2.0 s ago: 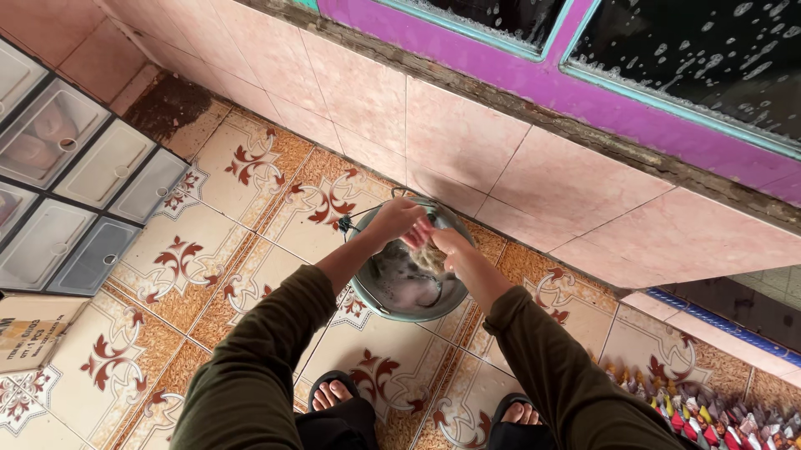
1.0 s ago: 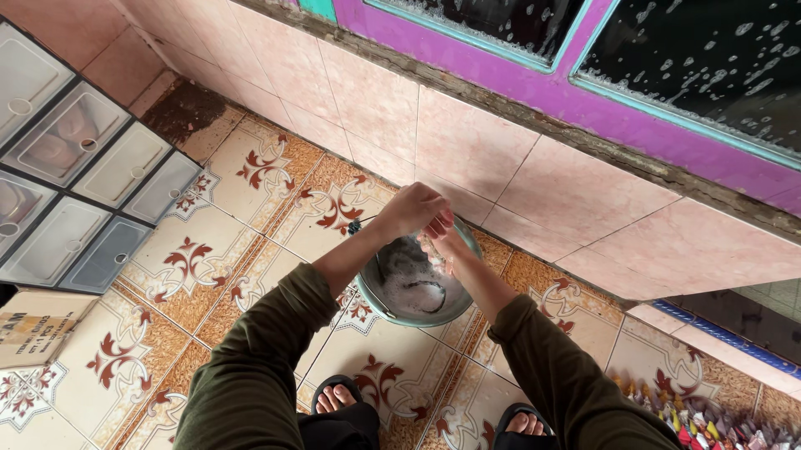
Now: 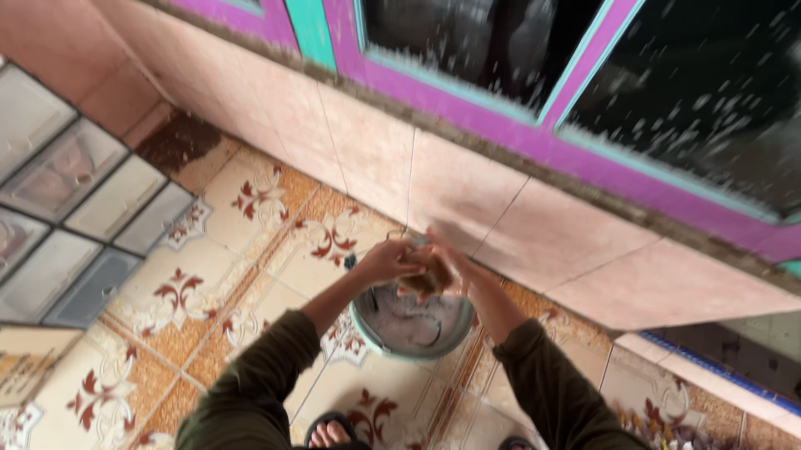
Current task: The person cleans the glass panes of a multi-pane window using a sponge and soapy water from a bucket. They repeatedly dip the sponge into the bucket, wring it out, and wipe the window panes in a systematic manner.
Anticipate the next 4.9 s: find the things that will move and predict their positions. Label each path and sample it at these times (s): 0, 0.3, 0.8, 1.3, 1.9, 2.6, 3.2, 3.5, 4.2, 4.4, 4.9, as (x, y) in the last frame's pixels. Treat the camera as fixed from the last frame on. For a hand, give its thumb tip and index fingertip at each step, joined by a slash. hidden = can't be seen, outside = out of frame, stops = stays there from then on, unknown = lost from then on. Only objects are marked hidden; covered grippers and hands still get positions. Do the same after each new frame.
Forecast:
tan round sponge: (423, 275) (418, 268) (481, 256) (613, 42) hidden hidden hidden hidden hidden hidden hidden
left hand: (421, 272)/(418, 258) (426, 268)/(415, 250) (473, 245)/(471, 242) outside/(559, 24) unknown
right hand: (434, 231)/(401, 262) (415, 254)/(417, 263) (496, 212)/(506, 193) unknown

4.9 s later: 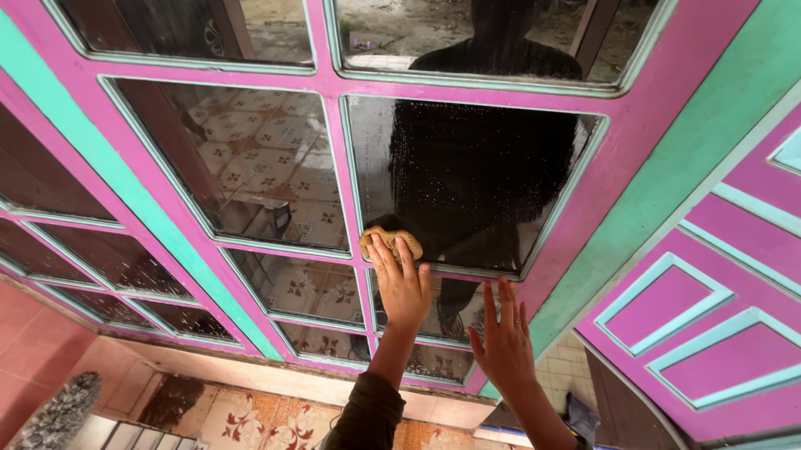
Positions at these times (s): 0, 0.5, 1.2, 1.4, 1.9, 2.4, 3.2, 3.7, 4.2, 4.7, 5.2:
tan round sponge: (390, 246) (490, 271) (435, 245) (386, 166) outside outside outside outside outside outside (541, 51)
left hand: (425, 260)/(399, 235) (499, 295)/(506, 268) (434, 254)/(451, 235) (382, 194)/(398, 168) (597, 29)/outside outside (569, 36)/outside outside outside (471, 57)/outside (552, 88)/(555, 52)
right hand: (469, 327)/(490, 284) (501, 326)/(516, 304) (465, 320)/(480, 287) (452, 317)/(464, 281) (436, 302)/(442, 266) (437, 277)/(442, 267) (457, 263)/(467, 231) (468, 136)/(494, 65) (467, 134)/(487, 68) (484, 197)/(511, 141) (443, 296)/(459, 243)

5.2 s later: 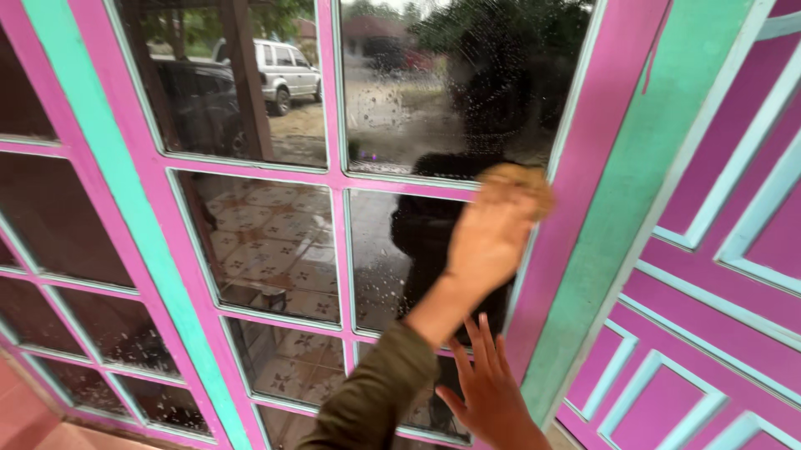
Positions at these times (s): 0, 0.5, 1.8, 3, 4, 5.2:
tan round sponge: (514, 193) (383, 182) hidden hidden (217, 77) (157, 135)
left hand: (524, 218)/(524, 194) (387, 202)/(394, 181) unknown
right hand: (437, 387)/(454, 336) (409, 361)/(419, 317) (322, 244)/(343, 205) (331, 371)/(356, 333) (264, 388)/(286, 339) (271, 439)/(295, 387)

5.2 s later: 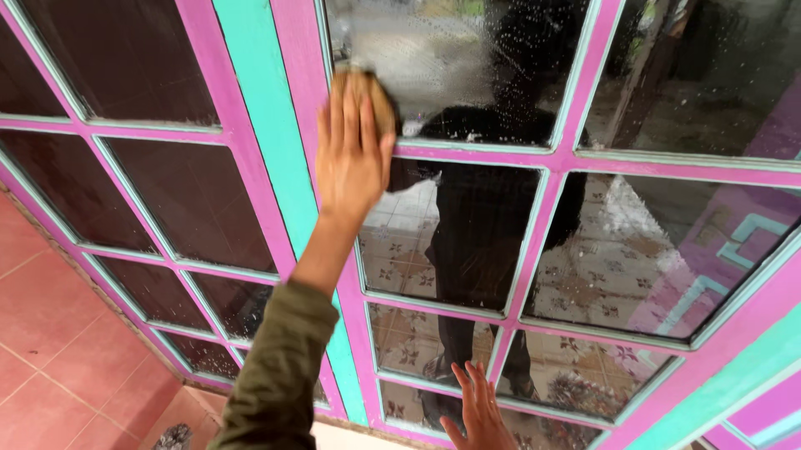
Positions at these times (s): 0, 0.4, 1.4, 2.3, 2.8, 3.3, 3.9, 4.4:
tan round sponge: (362, 110) (545, 135) (477, 355) (500, 361) (516, 187) (492, 279) (440, 288) (469, 193)
left hand: (390, 126)/(360, 87) (543, 166)/(559, 119) (463, 347)/(470, 335) (514, 388)/(509, 368) (512, 204)/(522, 186) (493, 287)/(503, 270) (444, 298)/(444, 275) (459, 209)/(464, 179)
right hand: (442, 415)/(457, 366) (454, 421)/(468, 372) (527, 415)/(527, 385) (514, 379)/(511, 368) (524, 378)/(526, 350) (515, 403)/(517, 376) (488, 417)/(488, 394) (488, 419)/(486, 399)

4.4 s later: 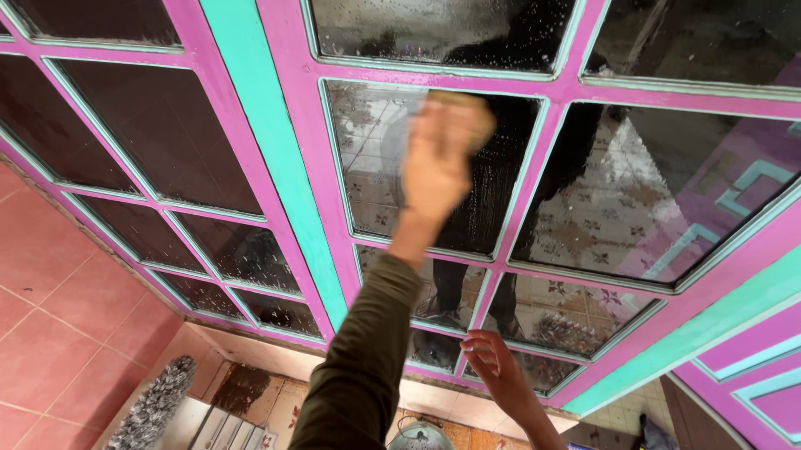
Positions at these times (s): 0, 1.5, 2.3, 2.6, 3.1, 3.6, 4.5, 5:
tan round sponge: (457, 121) (401, 236) (475, 258) (479, 184) (519, 151) (550, 164) (622, 268) (606, 288)
left hand: (446, 140)/(451, 104) (409, 249)/(399, 229) (467, 265)/(472, 257) (474, 192)/(477, 174) (515, 177)/(524, 153) (547, 187)/(557, 165) (622, 276)/(628, 267) (602, 298)/(612, 295)
right hand: (469, 356)/(469, 337) (444, 371)/(443, 356) (492, 387)/(487, 375) (529, 386)/(525, 374) (555, 386)/(551, 377) (570, 402)/(566, 395) (617, 443)/(608, 431) outside

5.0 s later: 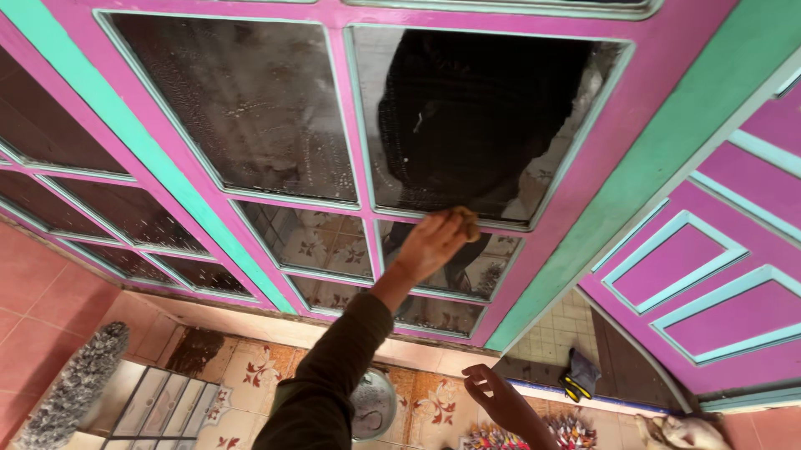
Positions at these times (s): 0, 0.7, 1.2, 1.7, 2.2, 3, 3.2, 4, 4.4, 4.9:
tan round sponge: (461, 225) (331, 369) (345, 385) (356, 396) (363, 404) (370, 409) (371, 410) (370, 413) (372, 406) (377, 397)
left hand: (459, 235)/(463, 231) (327, 368)/(334, 364) (361, 418)/(362, 414) (368, 416)/(373, 416) (360, 398)/(367, 396) (370, 422)/(373, 419) (370, 420)/(370, 416) (363, 408)/(365, 406) (372, 397)/(375, 398) (370, 388)/(374, 395)
right hand: (468, 384)/(466, 377) (372, 444)/(374, 438) (361, 417)/(365, 409) (378, 422)/(378, 414) (367, 413)/(363, 406) (380, 413)/(378, 408) (371, 406)/(372, 404) (366, 399)/(366, 406) (372, 402)/(376, 394) (373, 383)/(371, 388)

